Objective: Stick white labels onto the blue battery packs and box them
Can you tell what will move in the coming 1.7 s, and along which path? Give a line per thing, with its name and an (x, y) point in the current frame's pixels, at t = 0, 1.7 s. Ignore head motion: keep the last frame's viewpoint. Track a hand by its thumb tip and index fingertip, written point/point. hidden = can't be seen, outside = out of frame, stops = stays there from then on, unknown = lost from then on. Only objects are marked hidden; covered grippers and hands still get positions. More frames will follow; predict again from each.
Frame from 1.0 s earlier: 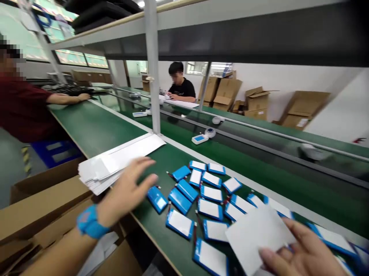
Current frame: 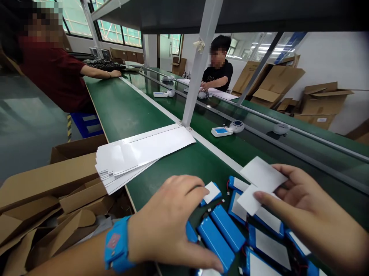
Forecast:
blue battery pack: (215, 242) (219, 248)
left hand: outside/(212, 194) outside/(222, 246)

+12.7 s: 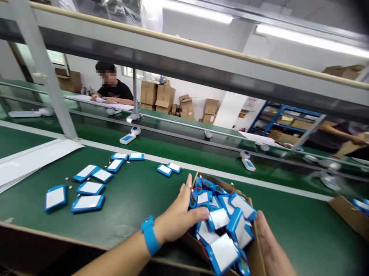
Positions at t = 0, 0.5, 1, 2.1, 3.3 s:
cardboard box of battery packs: (224, 226) (209, 187) (210, 179) stops
blue battery pack: (88, 203) (88, 203) (88, 203) (126, 188) (133, 191)
blue battery pack: (115, 165) (115, 165) (115, 165) (116, 160) (139, 161)
left hand: (209, 208)/(190, 176) (197, 211)/(187, 177) (20, 213)/(79, 174) (109, 169)/(112, 163) (138, 163)/(139, 158)

